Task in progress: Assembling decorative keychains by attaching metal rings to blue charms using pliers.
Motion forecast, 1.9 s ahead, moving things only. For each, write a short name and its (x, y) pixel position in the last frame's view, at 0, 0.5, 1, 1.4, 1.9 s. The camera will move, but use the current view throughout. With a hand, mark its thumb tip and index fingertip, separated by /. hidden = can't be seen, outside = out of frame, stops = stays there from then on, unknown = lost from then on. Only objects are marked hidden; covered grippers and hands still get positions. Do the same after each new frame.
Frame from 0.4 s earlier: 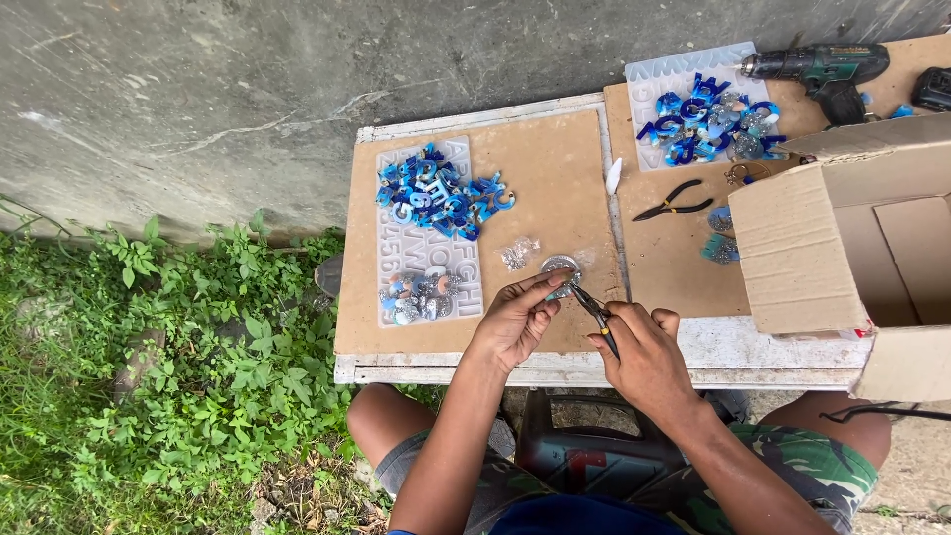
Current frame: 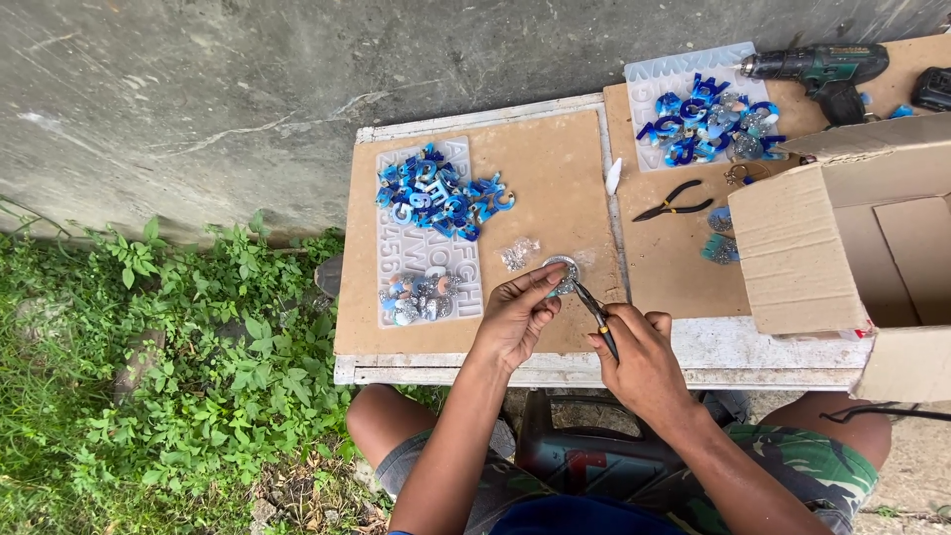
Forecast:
black-handled needle-nose pliers: (597, 314) (599, 315) (594, 314) (627, 304) (660, 276)
glittery blue charm with metal ring: (562, 285) (563, 285) (558, 284) (551, 283) (544, 273)
left hand: (557, 278)/(560, 264) (559, 274)/(560, 263) (552, 279)/(560, 272) (548, 280)/(554, 273) (553, 276)/(537, 272)
right hand: (584, 340)/(600, 339) (585, 340)/(599, 342) (579, 340)/(596, 340) (607, 326)/(613, 318) (647, 284)/(663, 300)

